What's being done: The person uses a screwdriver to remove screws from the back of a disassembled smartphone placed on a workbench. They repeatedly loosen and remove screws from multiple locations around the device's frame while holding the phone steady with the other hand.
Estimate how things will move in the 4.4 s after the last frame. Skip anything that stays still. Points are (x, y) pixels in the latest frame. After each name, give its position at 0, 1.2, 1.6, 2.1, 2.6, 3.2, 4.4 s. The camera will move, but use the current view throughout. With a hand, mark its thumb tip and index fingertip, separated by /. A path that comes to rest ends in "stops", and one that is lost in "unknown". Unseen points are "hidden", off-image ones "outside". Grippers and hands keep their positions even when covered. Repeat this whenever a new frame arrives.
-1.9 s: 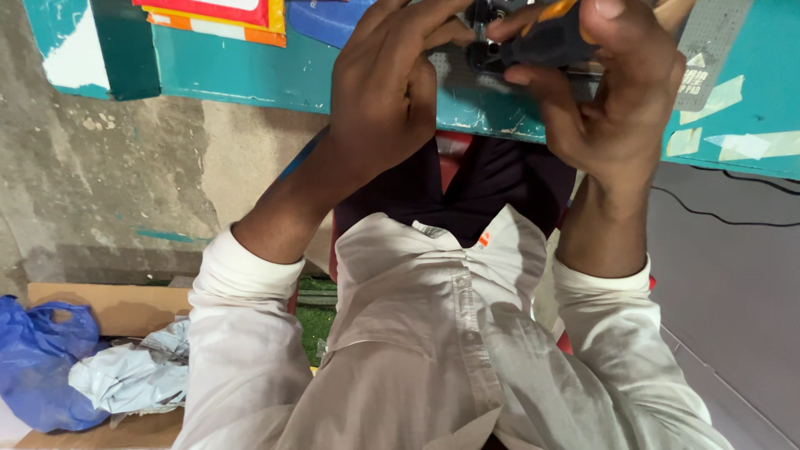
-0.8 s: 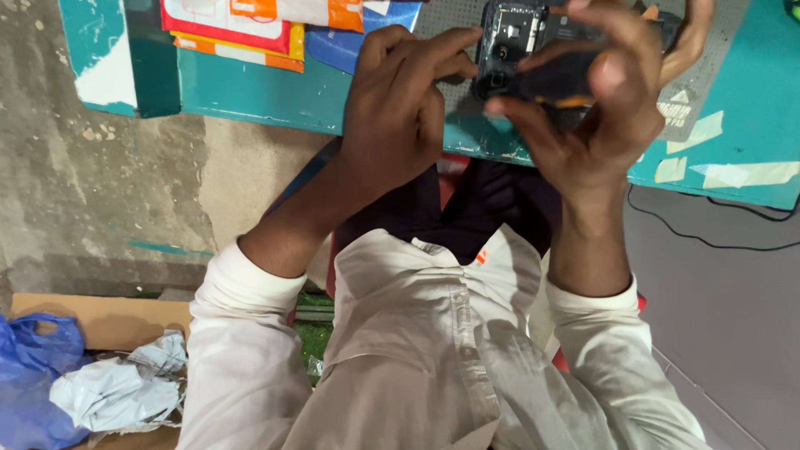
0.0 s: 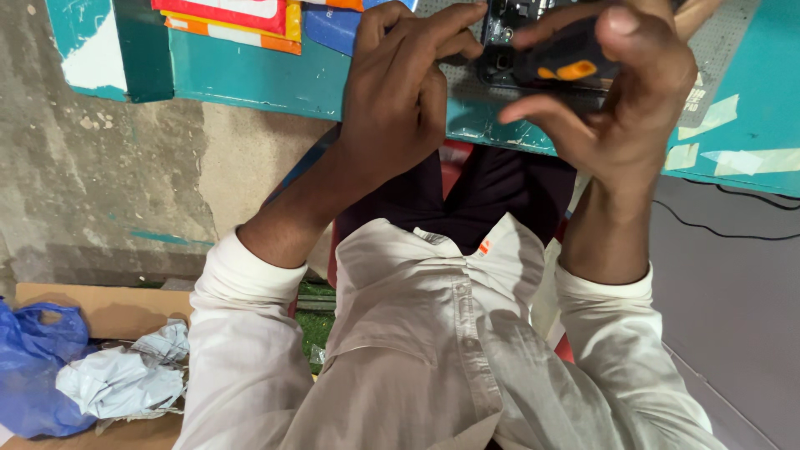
black and orange screwdriver: (562, 58) (549, 63) (556, 61) (532, 77) (534, 84) (540, 77) (520, 72)
left hand: (428, 59)/(469, 6) (432, 55)/(474, 6) (432, 66)/(478, 9) (428, 75)/(476, 22) (430, 68)/(479, 19) (433, 69)/(483, 19) (529, 117)/(538, 37)
right hand: (493, 99)/(610, 38) (487, 101)/(594, 45) (502, 93)/(614, 30) (499, 116)/(582, 59) (492, 109)/(579, 37) (486, 108)/(586, 44) (490, 81)/(564, 34)

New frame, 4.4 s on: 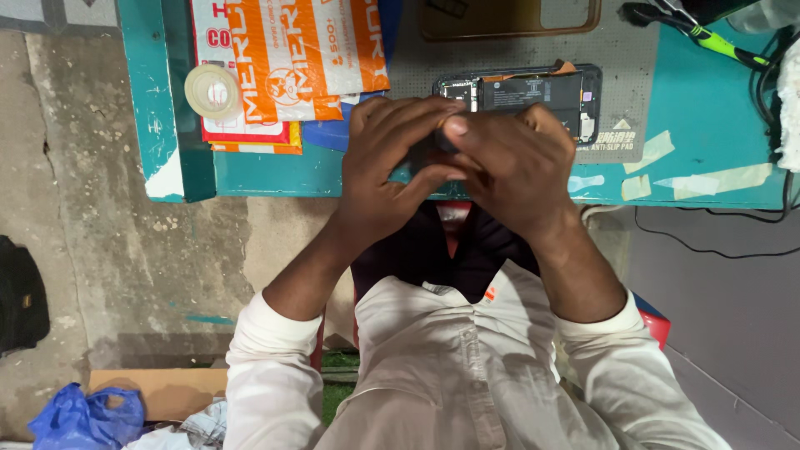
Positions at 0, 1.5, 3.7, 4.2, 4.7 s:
black and orange screwdriver: (444, 140) (450, 129) (738, 132) (704, 106) outside
left hand: (460, 170)/(447, 117) (462, 157)/(465, 116) unknown
right hand: (433, 149)/(454, 114) (437, 150)/(443, 115) (676, 123)/outside (641, 106)/(785, 99) outside

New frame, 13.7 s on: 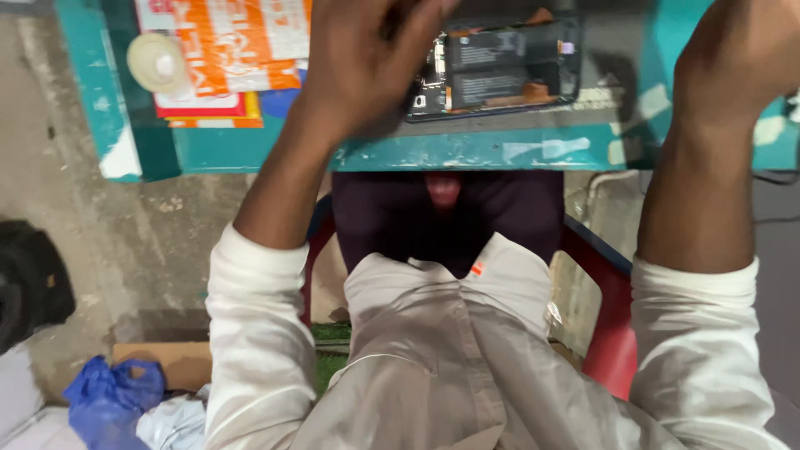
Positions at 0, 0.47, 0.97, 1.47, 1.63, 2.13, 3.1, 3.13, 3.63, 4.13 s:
black and orange screwdriver: hidden (679, 129) (636, 161) (643, 176) (642, 177) (639, 182) (604, 89) (602, 86) (587, 47) hidden
left hand: (439, 22)/(424, 22) (499, 152)/(501, 137) stops

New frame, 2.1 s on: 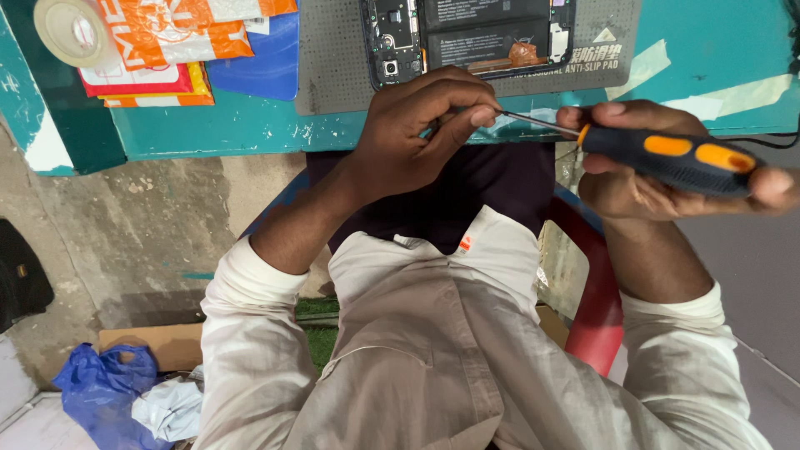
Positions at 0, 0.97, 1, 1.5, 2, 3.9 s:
black and orange screwdriver: (648, 153) (608, 47) (607, 43) outside hidden hidden
right hand: (660, 205)/(675, 105) outside outside outside outside outside

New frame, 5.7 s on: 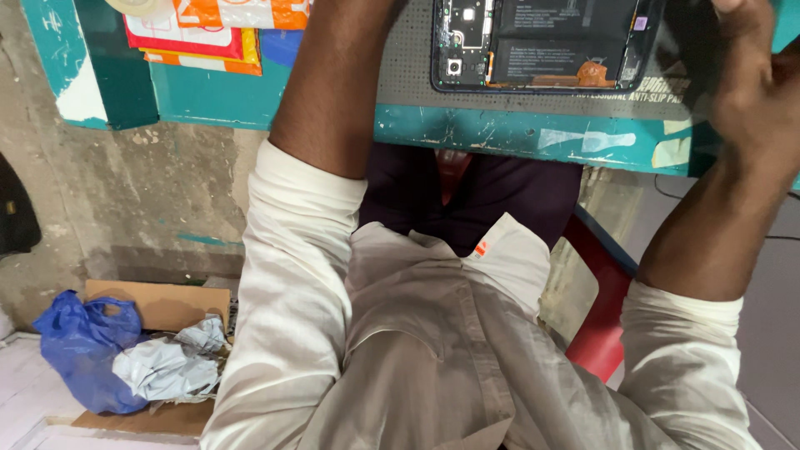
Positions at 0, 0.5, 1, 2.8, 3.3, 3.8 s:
right hand: (741, 18)/(722, 7) (765, 51)/(734, 36) unknown

